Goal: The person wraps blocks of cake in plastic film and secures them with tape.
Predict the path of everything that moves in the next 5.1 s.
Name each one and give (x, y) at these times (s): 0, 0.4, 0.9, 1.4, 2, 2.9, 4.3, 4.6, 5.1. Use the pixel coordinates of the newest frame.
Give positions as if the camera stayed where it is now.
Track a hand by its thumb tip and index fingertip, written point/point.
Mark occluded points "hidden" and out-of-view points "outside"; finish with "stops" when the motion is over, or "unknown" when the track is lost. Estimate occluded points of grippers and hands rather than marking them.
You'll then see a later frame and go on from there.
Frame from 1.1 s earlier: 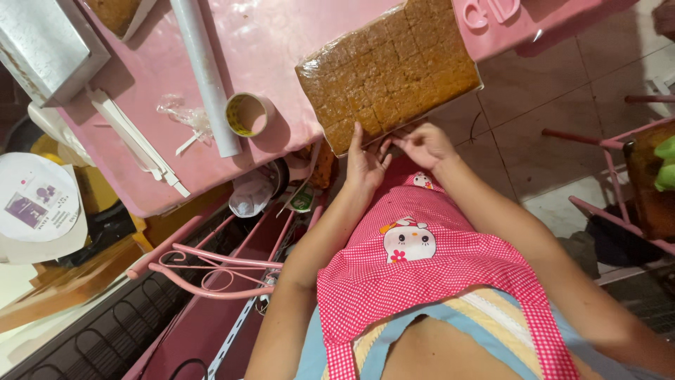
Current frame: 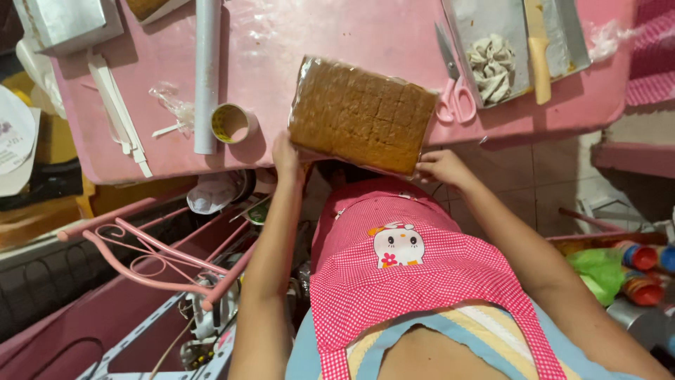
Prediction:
plastic-wrapped cake block: (361, 116) (358, 85) (351, 63) (364, 31) outside outside stops
left hand: (288, 127)/(286, 124) (290, 69)/(286, 65) (307, 78)/(296, 78) (346, 45)/(318, 34) (372, 15)/outside outside outside outside outside
right hand: (415, 165)/(414, 162) (379, 154)/(380, 160) (381, 86)/(387, 74) (396, 37)/(412, 6) (413, 1)/outside outside outside outside outside

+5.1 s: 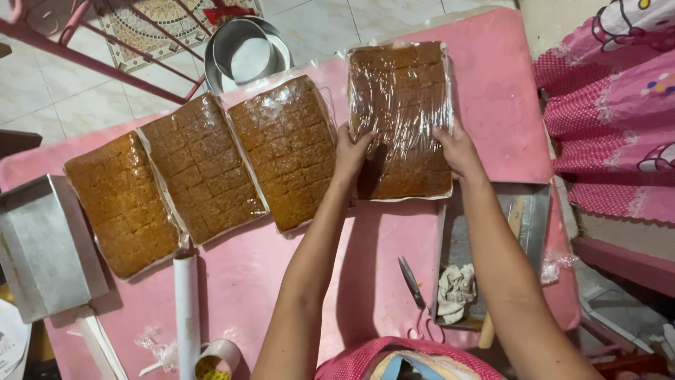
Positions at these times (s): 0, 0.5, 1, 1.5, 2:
plastic-wrapped cake block: (401, 120) (407, 170) (335, 324) (315, 336) (312, 353)
left hand: (379, 129)/(356, 118) (372, 192)/(345, 166) (308, 343)/(285, 321) (303, 356)/(275, 340) (305, 369)/(273, 354)
right hand: (435, 130)/(451, 111) (443, 190)/(456, 161) (368, 335)/(377, 308) (346, 350)/(354, 332) (348, 374)/(362, 346)

